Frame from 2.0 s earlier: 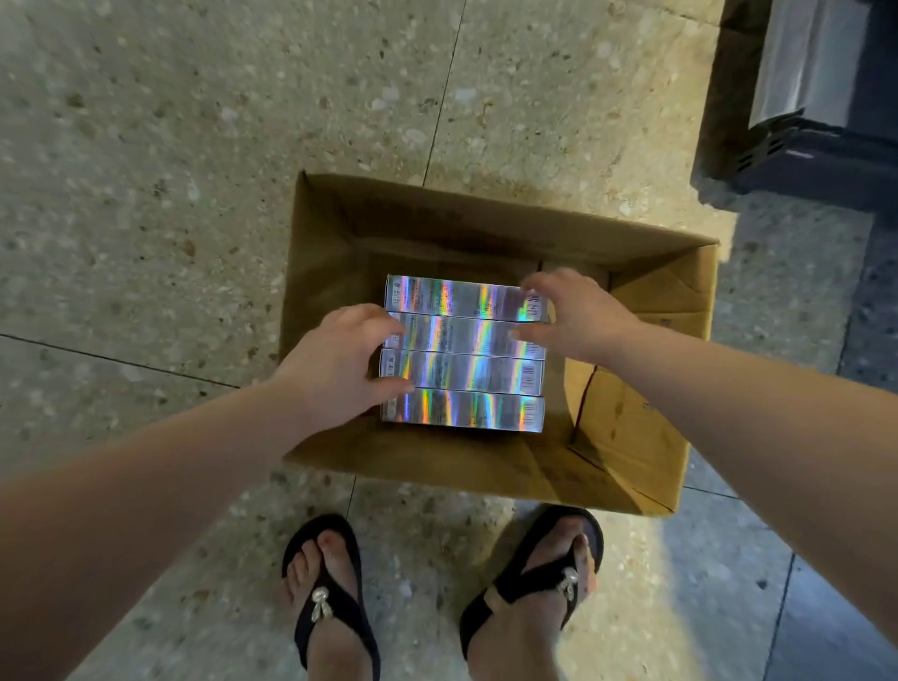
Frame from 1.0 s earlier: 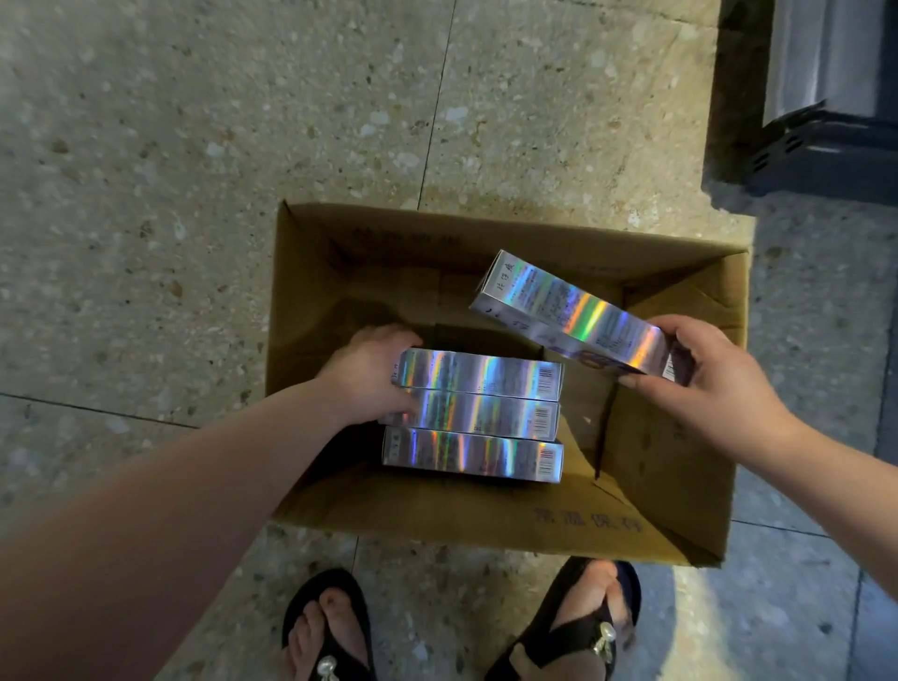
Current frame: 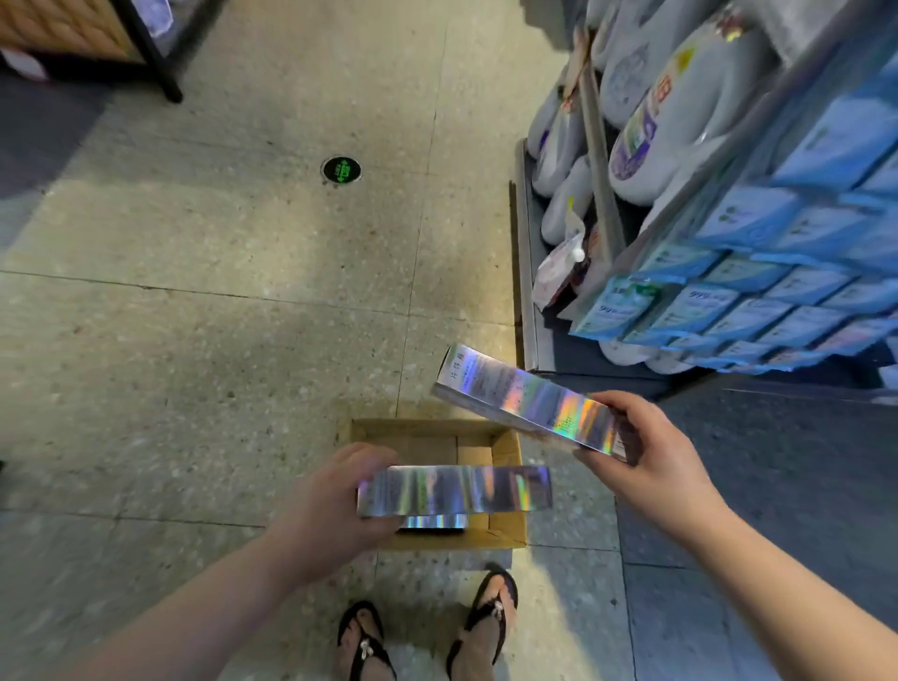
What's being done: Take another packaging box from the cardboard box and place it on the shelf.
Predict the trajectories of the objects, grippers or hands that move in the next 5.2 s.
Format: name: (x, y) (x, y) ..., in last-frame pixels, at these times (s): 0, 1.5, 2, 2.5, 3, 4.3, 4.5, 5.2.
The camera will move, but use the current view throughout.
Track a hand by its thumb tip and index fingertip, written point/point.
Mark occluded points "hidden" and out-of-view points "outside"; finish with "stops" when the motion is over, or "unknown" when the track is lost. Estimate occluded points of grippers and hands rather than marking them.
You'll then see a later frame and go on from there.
silver and purple holographic toothpaste box: (533, 404) hidden hidden hidden hidden outside outside outside
silver and purple holographic toothpaste box: (455, 491) hidden hidden hidden hidden outside outside outside

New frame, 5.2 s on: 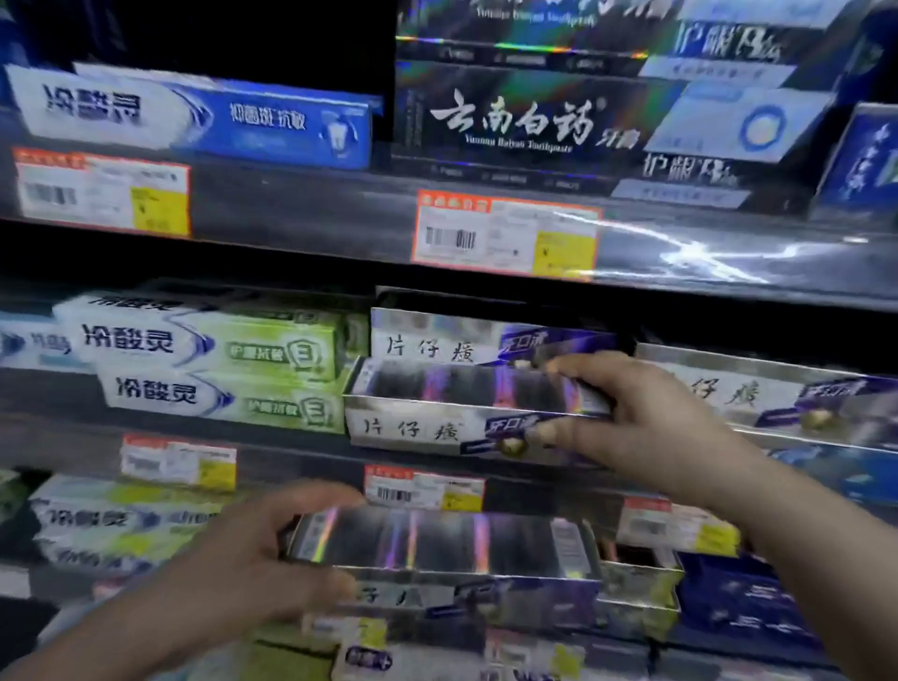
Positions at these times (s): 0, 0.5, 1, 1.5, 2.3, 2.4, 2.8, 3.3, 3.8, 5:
silver and purple holographic toothpaste box: (446, 564) (445, 559) (439, 582) (435, 464) (491, 364) stops
left hand: (367, 603)/(373, 506) (366, 620)/(386, 489) (356, 661)/(389, 505) (364, 548)/(359, 416) (397, 373)/(354, 315) (390, 389)/(358, 362) (391, 397)/(369, 367) (390, 461)/(386, 391) (392, 444)/(389, 373) (330, 487)/(306, 431)
right hand: (526, 429)/(529, 366) (530, 422)/(538, 377) (540, 424)/(542, 378) (638, 419)/(631, 372) (614, 433)/(610, 387) (606, 438)/(602, 395) (587, 461)/(607, 370) (551, 510)/(582, 412) (543, 505)/(557, 406) (596, 511)/(580, 415)

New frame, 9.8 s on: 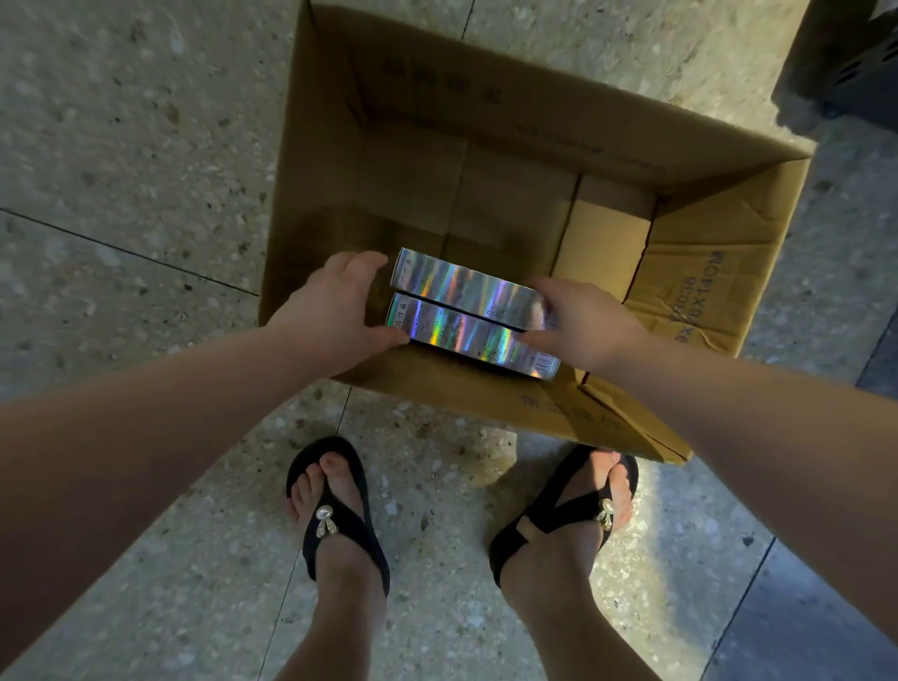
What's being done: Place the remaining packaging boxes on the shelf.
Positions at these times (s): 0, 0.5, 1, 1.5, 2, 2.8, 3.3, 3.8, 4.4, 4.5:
silver and purple holographic toothpaste box: (470, 289) (587, 254) (812, 140) hidden hidden hidden hidden hidden hidden hidden
silver and purple holographic toothpaste box: (473, 337) (483, 342) (553, 362) hidden hidden hidden hidden hidden hidden hidden
left hand: (406, 333)/(384, 248) (413, 334)/(433, 278) (422, 432)/(432, 317) unknown
right hand: (520, 333)/(524, 292) (626, 321)/(634, 268) (873, 315)/outside unknown

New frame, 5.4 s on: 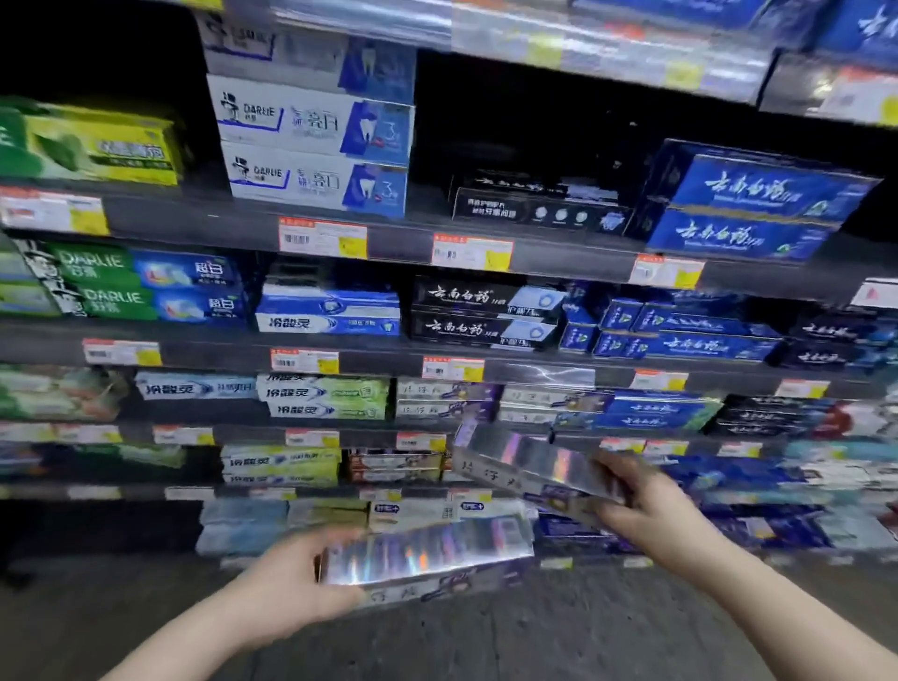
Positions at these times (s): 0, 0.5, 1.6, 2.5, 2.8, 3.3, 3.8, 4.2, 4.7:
silver and purple holographic toothpaste box: (537, 470) (470, 424) (443, 413) stops
silver and purple holographic toothpaste box: (428, 559) (446, 493) (433, 450) (433, 456) (447, 426) (452, 390) stops
left hand: (369, 585)/(377, 517) (404, 509)/(410, 468) (407, 453)/(411, 439) (409, 464)/(415, 453) (419, 446)/(426, 418) (422, 385)/(419, 366) (414, 404)/(407, 382) (408, 403)/(406, 390) (408, 405)/(399, 393)
right hand: (574, 503)/(576, 460) (497, 445)/(495, 413) (469, 422)/(473, 395) (469, 413)/(471, 388) (514, 413)/(501, 394) (490, 409)/(498, 399) (494, 402)/(499, 398) (495, 411)/(492, 404) (490, 405)/(493, 399)

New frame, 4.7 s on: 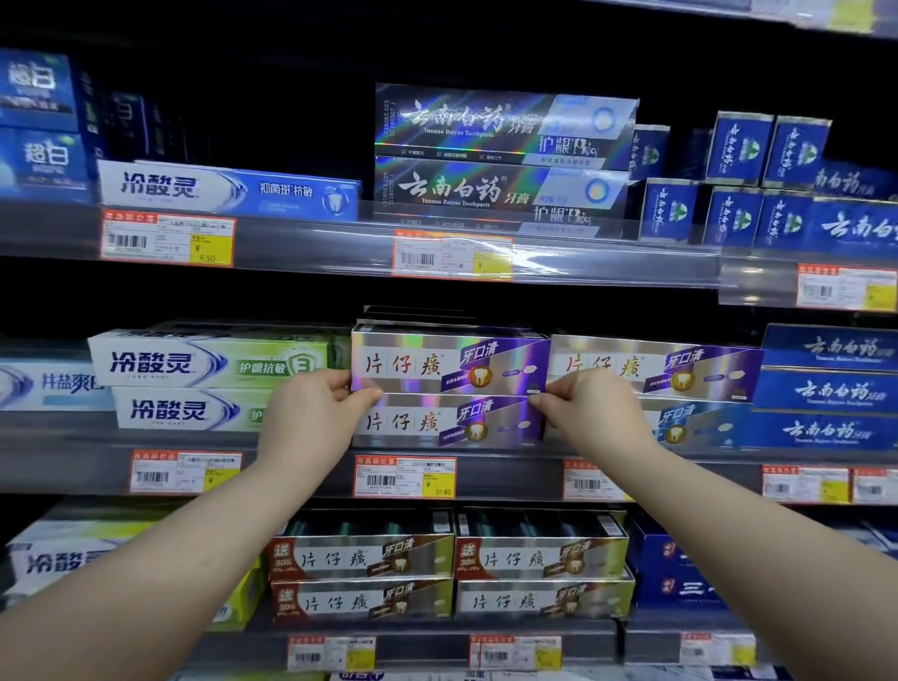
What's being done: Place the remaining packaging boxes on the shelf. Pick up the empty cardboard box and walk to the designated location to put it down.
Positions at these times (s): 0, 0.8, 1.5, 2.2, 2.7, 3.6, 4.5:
left hand: (376, 380)/(362, 370) (375, 383)/(356, 368) (427, 574)/(414, 533) outside unknown
right hand: (532, 385)/(535, 388) (530, 381)/(540, 386) (478, 554)/(480, 508) outside unknown

